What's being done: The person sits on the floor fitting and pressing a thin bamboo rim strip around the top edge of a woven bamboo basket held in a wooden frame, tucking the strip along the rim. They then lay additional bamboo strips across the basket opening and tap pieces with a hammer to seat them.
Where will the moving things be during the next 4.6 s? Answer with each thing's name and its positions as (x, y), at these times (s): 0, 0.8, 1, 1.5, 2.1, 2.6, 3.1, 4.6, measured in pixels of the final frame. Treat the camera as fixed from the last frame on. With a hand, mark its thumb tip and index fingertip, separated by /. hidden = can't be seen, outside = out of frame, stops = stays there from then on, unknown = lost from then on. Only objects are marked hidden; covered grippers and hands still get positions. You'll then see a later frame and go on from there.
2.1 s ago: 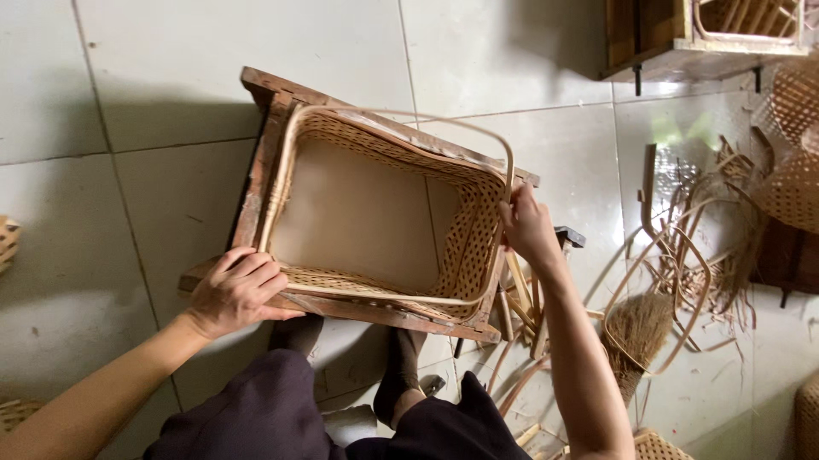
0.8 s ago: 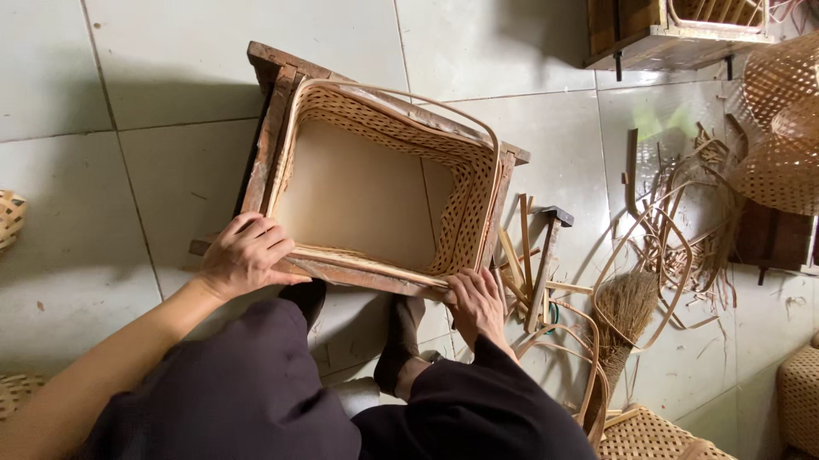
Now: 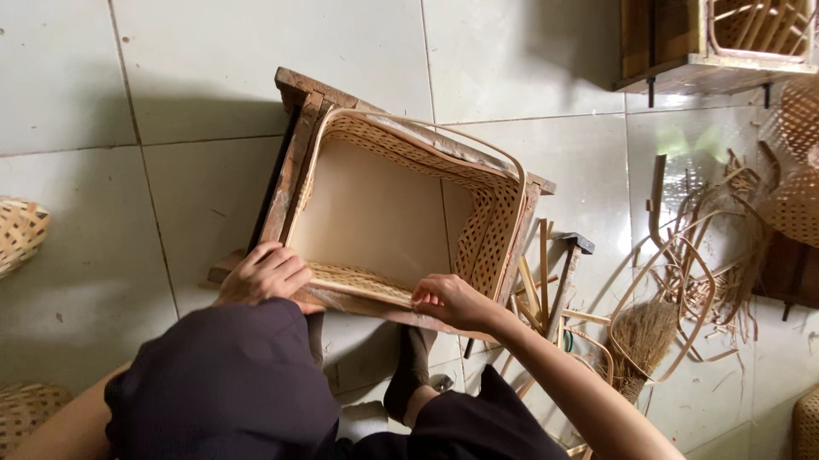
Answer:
left hand: (320, 308)/(304, 275) (317, 314)/(295, 281) (315, 314)/(293, 285) (316, 318)/(289, 291) (316, 317)/(296, 281) (327, 309)/(307, 272) (336, 299)/(318, 263) (329, 308)/(312, 275)
right hand: (415, 307)/(416, 302) (398, 325)/(398, 309) (397, 327)/(397, 311) (396, 321)/(397, 312) (461, 340)/(463, 306) (471, 332)/(474, 310) (455, 325)/(470, 302) (448, 138)/(422, 128)

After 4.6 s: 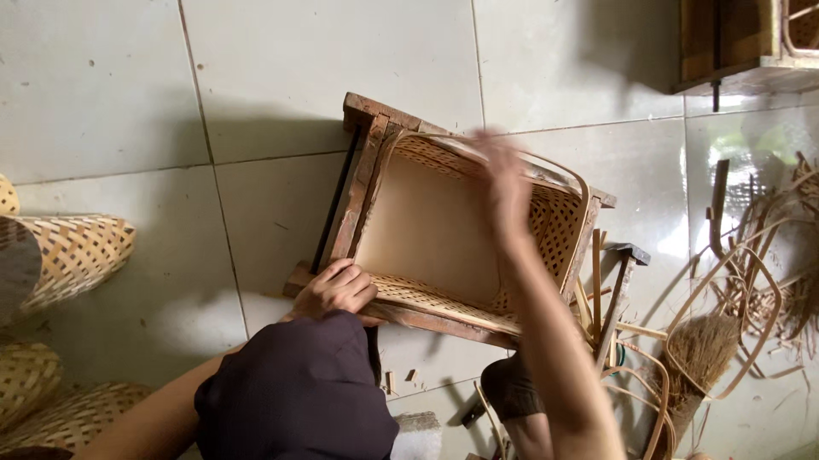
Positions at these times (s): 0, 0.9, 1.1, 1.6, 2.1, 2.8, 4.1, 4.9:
pale bamboo rim strip: (470, 227) (469, 233) (467, 233) (465, 240) (456, 245) (455, 244) (623, 173) (683, 168)
left hand: (385, 320)/(368, 286) (381, 179)/(352, 166) (382, 181)/(351, 166) (497, 188)/(528, 164) (496, 192)/(507, 187) (507, 175)/(501, 187) (510, 106)/(527, 47) (404, 312)/(413, 284)
right hand: (507, 154)/(479, 143) (502, 198)/(502, 194) (498, 196)/(499, 193) (506, 203)/(509, 185) (518, 357)/(528, 344) (570, 252)/(580, 254) (639, 281)/(638, 254) (654, 267)/(628, 271)

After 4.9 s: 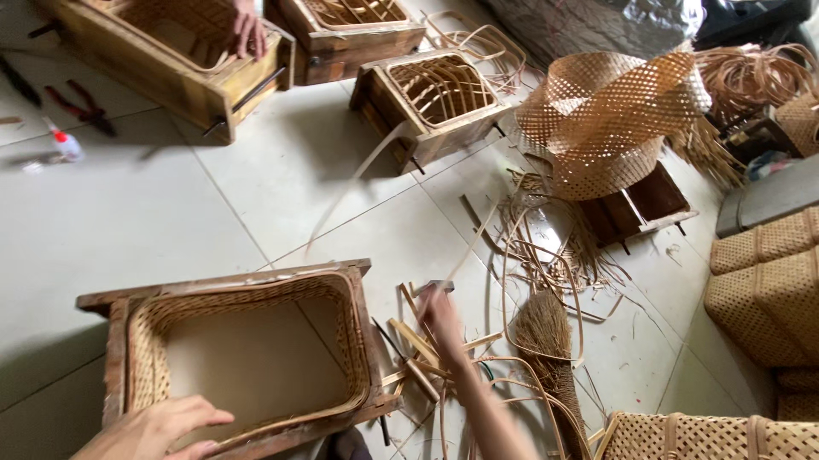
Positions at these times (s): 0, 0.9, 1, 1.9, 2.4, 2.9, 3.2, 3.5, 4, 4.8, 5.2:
thin bamboo rim hoop: (544, 281) (547, 282) (546, 281) (354, 263) (320, 274) (302, 302) (279, 329) (267, 326) (267, 331) stops
right hand: (427, 287)/(419, 300) (496, 336)/(511, 332) (497, 332)/(507, 332) (421, 353)/(411, 339) (394, 345)/(383, 331) (312, 393)/(275, 378) (286, 407)/(252, 397) (264, 408)/(240, 402) (273, 417)/(254, 412) (360, 282)/(368, 272) (365, 285)/(369, 276)

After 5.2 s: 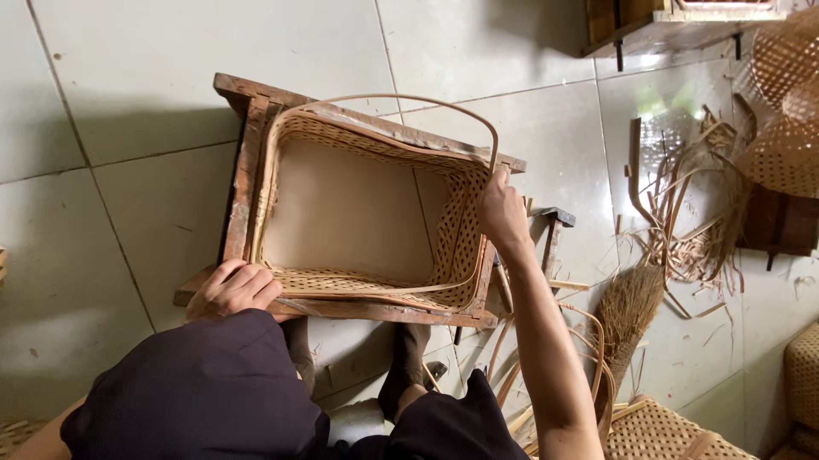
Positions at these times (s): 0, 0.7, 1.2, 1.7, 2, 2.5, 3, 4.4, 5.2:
left hand: (282, 307)/(273, 283) (284, 314)/(269, 286) (290, 313)/(273, 283) (291, 310)/(272, 281) (293, 313)/(272, 281) (295, 319)/(267, 284) (290, 314)/(268, 284) stops
right hand: (493, 189)/(500, 180) (489, 206)/(494, 198) (424, 323)/(431, 285) (384, 301)/(386, 292) (381, 302)/(381, 296) (382, 304)/(383, 299) (386, 308)/(387, 294) (419, 307)/(420, 298) (415, 313)/(415, 299)

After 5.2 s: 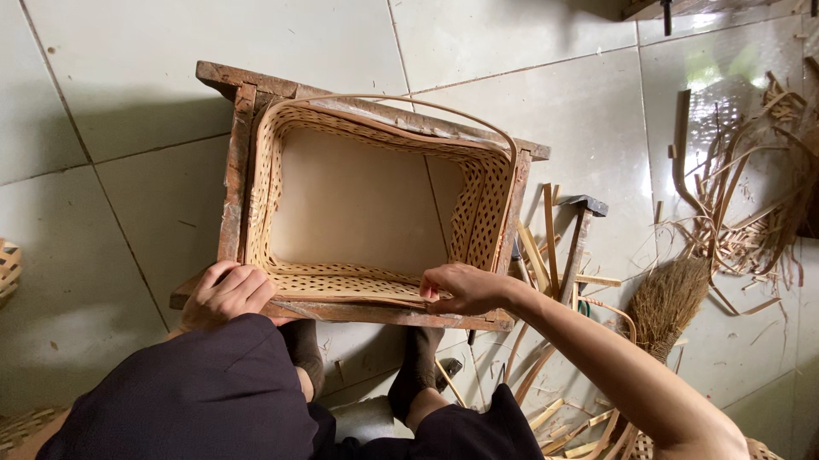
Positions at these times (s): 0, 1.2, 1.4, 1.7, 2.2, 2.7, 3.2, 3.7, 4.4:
thin bamboo rim hoop: (380, 202) (396, 198) (393, 197) (397, 197) (448, 191) (472, 176) (407, 199) (393, 187) (388, 192)
left hand: (290, 315)/(268, 284) (283, 310)/(269, 281) (288, 315)/(272, 283) (296, 313)/(274, 279) (245, 264)/(276, 224) (250, 128)/(251, 96) (287, 273)/(290, 262) (299, 303)/(280, 261) (296, 308)/(276, 273)
right hand: (428, 311)/(428, 295) (428, 305)/(434, 300) (425, 304)/(427, 293) (428, 301)/(412, 288) (518, 292)/(537, 276) (443, 291)/(405, 262) (380, 297)/(353, 271) (369, 283)/(350, 269) (527, 192)/(541, 184)

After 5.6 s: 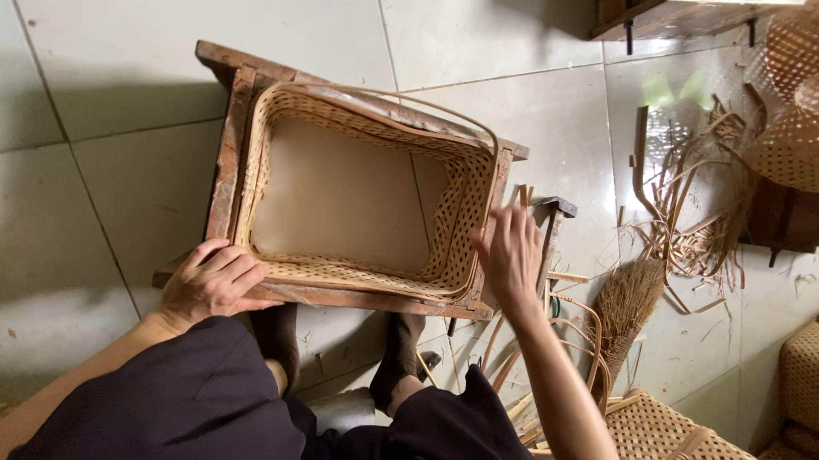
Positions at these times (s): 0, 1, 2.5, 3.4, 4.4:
right hand: (471, 233)/(489, 216) (453, 307)/(456, 280) (382, 292)/(374, 283) (405, 293)/(402, 280) (439, 303)/(443, 287)

